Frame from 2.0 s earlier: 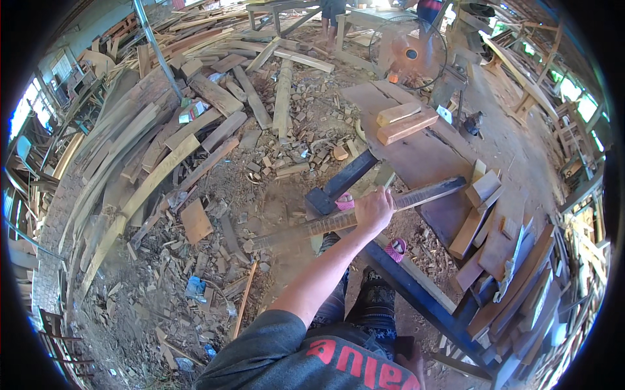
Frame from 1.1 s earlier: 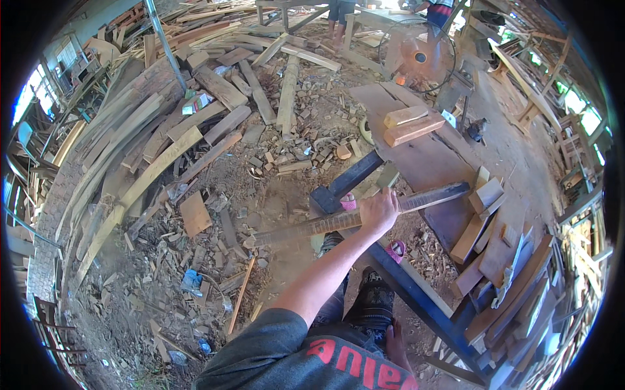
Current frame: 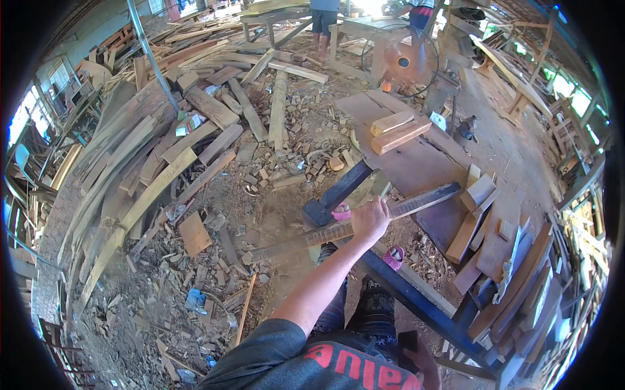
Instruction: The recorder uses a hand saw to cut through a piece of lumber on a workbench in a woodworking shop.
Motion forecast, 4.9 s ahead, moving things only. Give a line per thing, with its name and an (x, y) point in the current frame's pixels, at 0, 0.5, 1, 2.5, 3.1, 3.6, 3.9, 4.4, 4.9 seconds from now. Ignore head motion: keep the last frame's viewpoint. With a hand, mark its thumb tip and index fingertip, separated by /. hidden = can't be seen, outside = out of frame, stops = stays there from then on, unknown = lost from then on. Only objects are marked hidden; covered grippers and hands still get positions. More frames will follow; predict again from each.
left hand: (383, 200)/(378, 206) (383, 201)/(377, 207) (381, 200)/(374, 206) (376, 193)/(363, 190) (380, 228)/(371, 219) (296, 319)/(295, 315) (293, 307)/(291, 303) (275, 303)/(274, 299) (263, 295)/(261, 292)
right hand: (402, 353)/(408, 338) (410, 360)/(412, 349) (415, 322)/(416, 310) outside outside outside outside (382, 381)/(380, 380) (385, 354)/(383, 353)

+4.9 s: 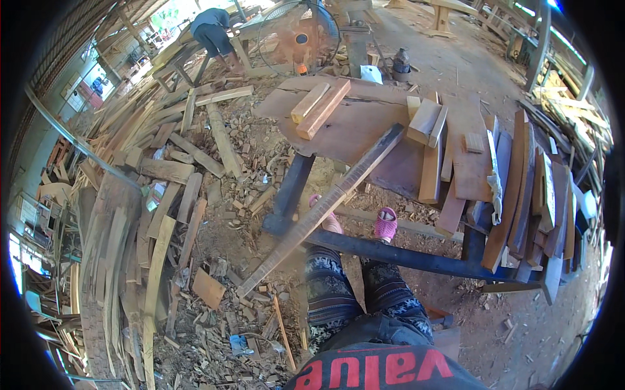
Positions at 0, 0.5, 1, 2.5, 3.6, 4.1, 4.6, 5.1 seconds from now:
left hand: (278, 316)/(276, 313) (273, 311)/(270, 308) (275, 306)/(273, 303) (375, 328)/(374, 314) (375, 337)/(377, 324) (374, 330)/(374, 322) (396, 331)/(395, 324) (399, 328)/(398, 327)
right hand: (415, 317)/(414, 316) (409, 305)/(406, 304) (412, 296)/(408, 294) (409, 333)/(408, 329) (417, 324)/(412, 323) (401, 328)/(403, 321) (401, 331)/(406, 320) (413, 339)/(408, 332)

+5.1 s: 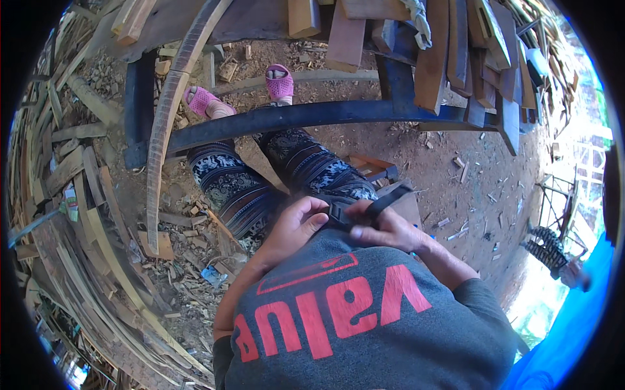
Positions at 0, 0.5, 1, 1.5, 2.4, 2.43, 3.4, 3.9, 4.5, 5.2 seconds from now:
left hand: (329, 216)/(328, 211) (335, 220)/(337, 204) (313, 221)/(320, 210) (323, 220)/(322, 215) (326, 211)/(330, 214) (325, 210)/(330, 213) (326, 214)/(332, 215) (322, 201)/(332, 209) (325, 230)/(317, 220) (306, 230)/(306, 226)
right hand: (353, 226)/(345, 214) (345, 227)/(344, 215) (346, 226)/(343, 214) (345, 226)/(343, 214) (335, 224)/(333, 205) (336, 223)/(332, 204) (330, 223)/(331, 201) (335, 228)/(324, 219) (338, 228)/(325, 219) (340, 229)/(328, 219)

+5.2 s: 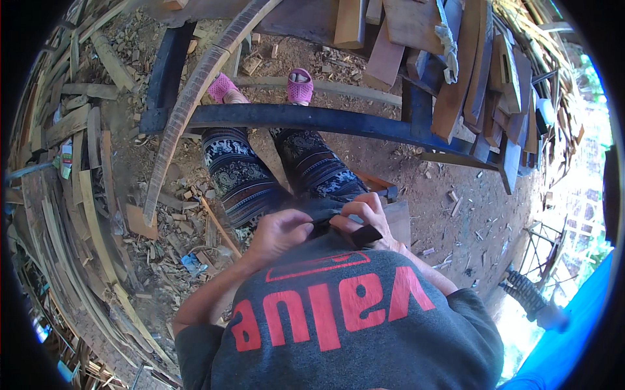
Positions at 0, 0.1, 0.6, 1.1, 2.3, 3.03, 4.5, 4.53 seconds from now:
left hand: (311, 229)/(309, 226) (308, 226)/(309, 223) (316, 222)/(313, 220) (316, 227)/(312, 221) (329, 225)/(332, 234) (330, 229)/(326, 230) (325, 231)/(320, 231) (325, 231)/(320, 231)
right hand: (342, 233)/(334, 221) (340, 233)/(330, 221) (331, 243)/(317, 228) (343, 245)/(331, 228) (350, 247)/(335, 228) (346, 246)/(338, 228) (354, 245)/(347, 235) (354, 245)/(347, 235)

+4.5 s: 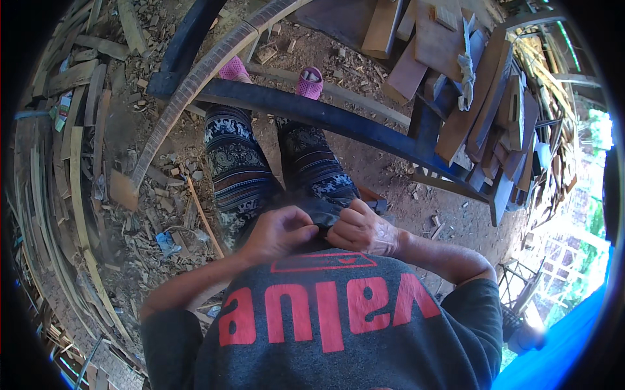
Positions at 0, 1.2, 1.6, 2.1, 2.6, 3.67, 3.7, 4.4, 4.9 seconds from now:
left hand: (317, 229)/(311, 229) (316, 225)/(309, 223) (315, 236)/(307, 229) (312, 237)/(307, 227) (313, 231)/(315, 222) (315, 217)/(317, 209) (315, 218)/(316, 209) (306, 226)/(307, 208) (310, 226)/(304, 228)
right hand: (343, 248)/(338, 237) (337, 244)/(327, 229) (345, 250)/(330, 233) (347, 257)/(333, 239) (343, 254)/(333, 237) (331, 243)/(326, 233) (330, 242)/(325, 231) (327, 233)/(319, 220) (330, 236)/(319, 227)

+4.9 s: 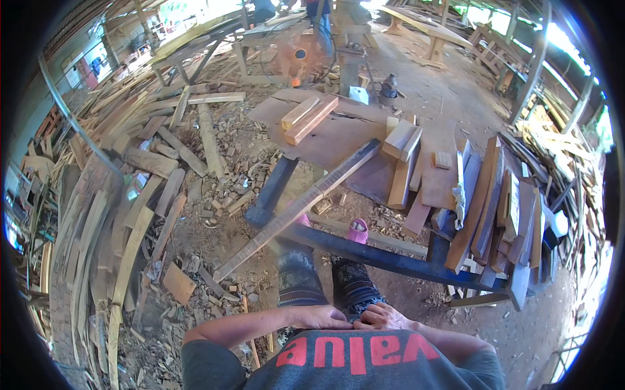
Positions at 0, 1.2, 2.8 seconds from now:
hand saw with cloth-wrapped handle: (459, 189) (459, 189) (473, 180)
left hand: (351, 325)/(346, 332) (341, 334)/(337, 324) unknown
right hand: (365, 333)/(357, 326) (360, 336)/(357, 323) (463, 197)/(470, 194)

